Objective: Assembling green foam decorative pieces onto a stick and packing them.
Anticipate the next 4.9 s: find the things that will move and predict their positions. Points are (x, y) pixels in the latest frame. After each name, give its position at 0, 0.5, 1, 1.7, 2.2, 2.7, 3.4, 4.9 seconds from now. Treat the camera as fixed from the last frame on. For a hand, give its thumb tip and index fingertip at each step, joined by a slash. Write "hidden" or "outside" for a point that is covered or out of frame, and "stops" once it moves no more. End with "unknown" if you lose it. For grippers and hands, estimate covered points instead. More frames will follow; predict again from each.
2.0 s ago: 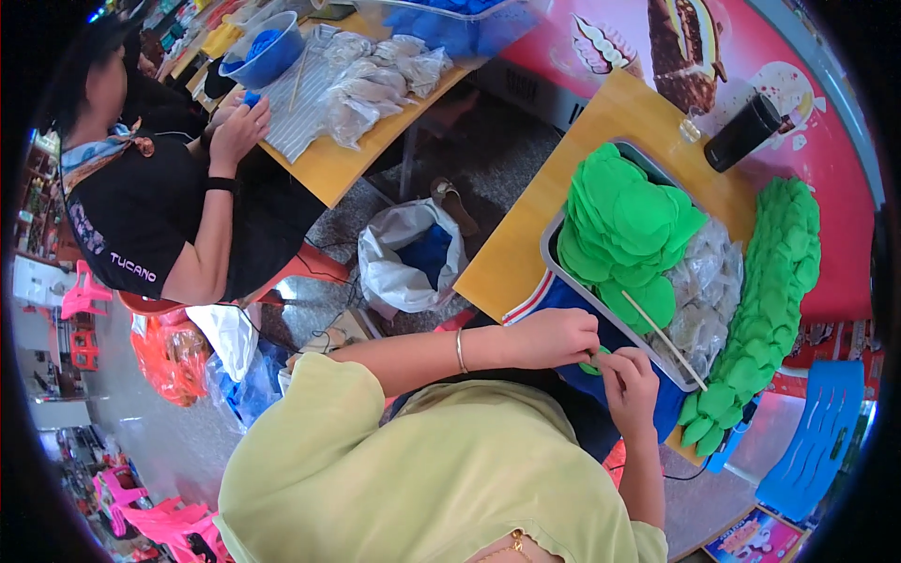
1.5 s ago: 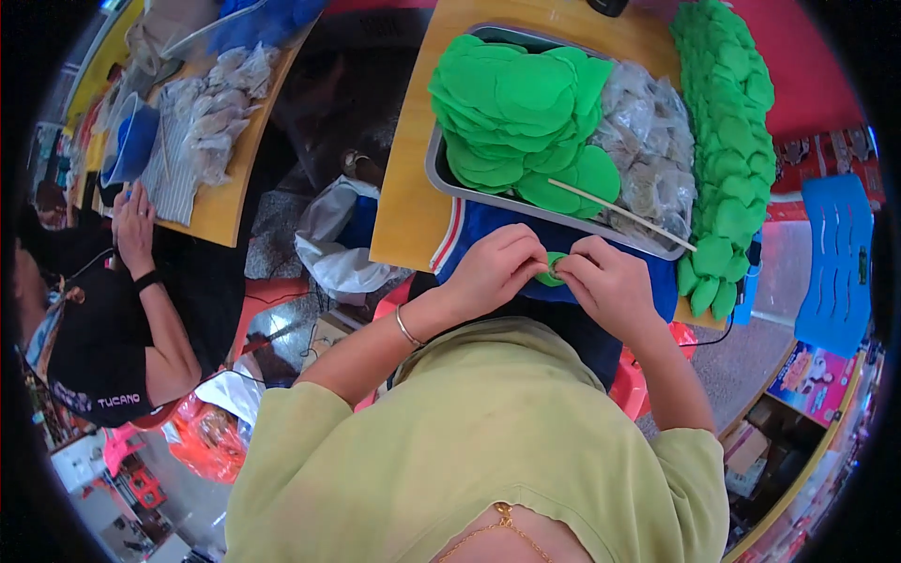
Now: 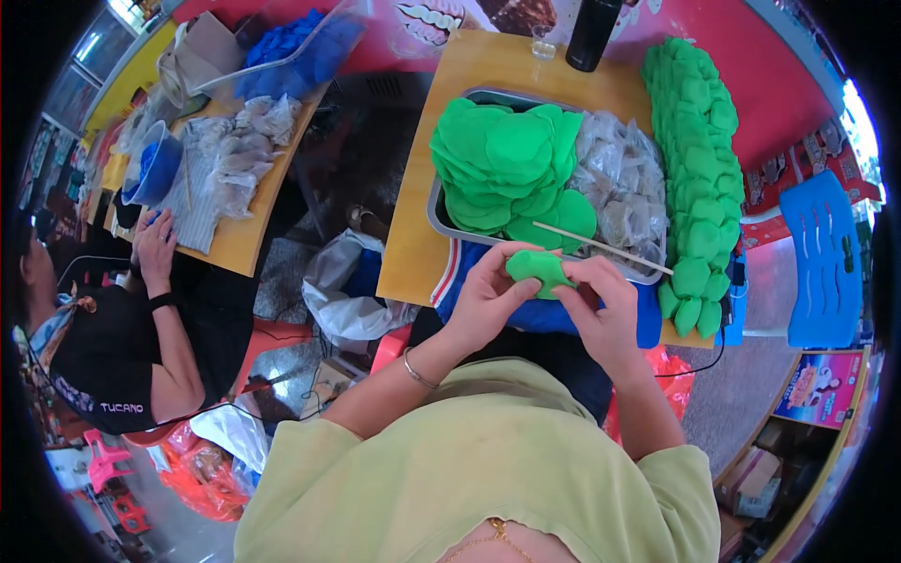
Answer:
green foam petal pouch: (538, 272) (544, 253) (566, 242) (542, 228) (536, 241) (524, 237) (505, 257) (524, 257)
left hand: (543, 279)/(545, 247) (546, 264)/(545, 240) (464, 200)/(557, 195) (547, 246)/(553, 207) (541, 253)/(541, 221) (534, 247)/(532, 203) (529, 257)/(528, 223) (545, 234)/(537, 245)
right hand: (559, 290)/(566, 271) (564, 267)/(576, 248) (595, 222)/(599, 217) (562, 224)/(572, 199) (562, 243)/(569, 228) (539, 274)/(546, 245) (518, 285)/(512, 242) (539, 278)/(547, 262)

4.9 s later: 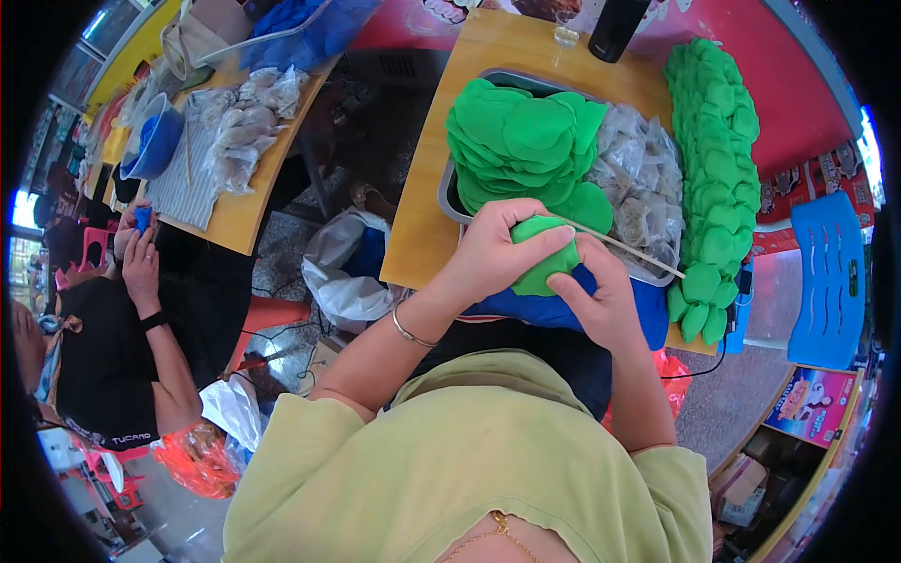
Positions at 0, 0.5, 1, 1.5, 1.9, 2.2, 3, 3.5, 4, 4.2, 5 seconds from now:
green foam petal pouch: (543, 253) (554, 242) (574, 229) (583, 240) (584, 261) (688, 261) (600, 218) (596, 214) (611, 222) (608, 231) (600, 216)
left hand: (568, 232)/(557, 242) (563, 247)/(558, 225) (564, 252)/(559, 214) (573, 250)/(573, 221) (569, 247)/(595, 232) (528, 166)/(587, 185) (584, 203)/(605, 195) (589, 196)/(608, 187) (607, 194)/(622, 198) (604, 202)/(620, 205) (591, 197)/(605, 190)
right hand: (557, 276)/(566, 260) (570, 262)/(566, 244) (586, 258)/(600, 227) (587, 245)/(605, 196) (578, 275)/(594, 234) (676, 232)/(673, 219) (613, 207)/(623, 191) (614, 224)/(625, 207) (621, 211)/(635, 209) (624, 220)/(635, 214) (612, 234)/(628, 207)

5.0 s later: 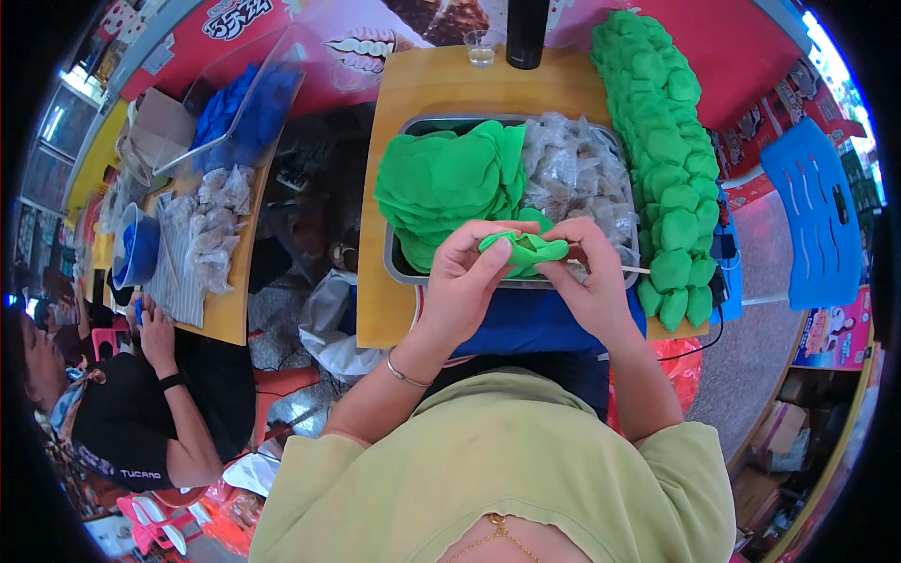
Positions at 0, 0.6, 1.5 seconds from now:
green foam petal pouch: (522, 252) (536, 257) (577, 233)
left hand: (505, 238)/(519, 226) (546, 246)/(553, 225) (568, 251)/(570, 209)
right hand: (543, 263)/(552, 233) (555, 256)/(565, 245) (604, 222)/(607, 215)

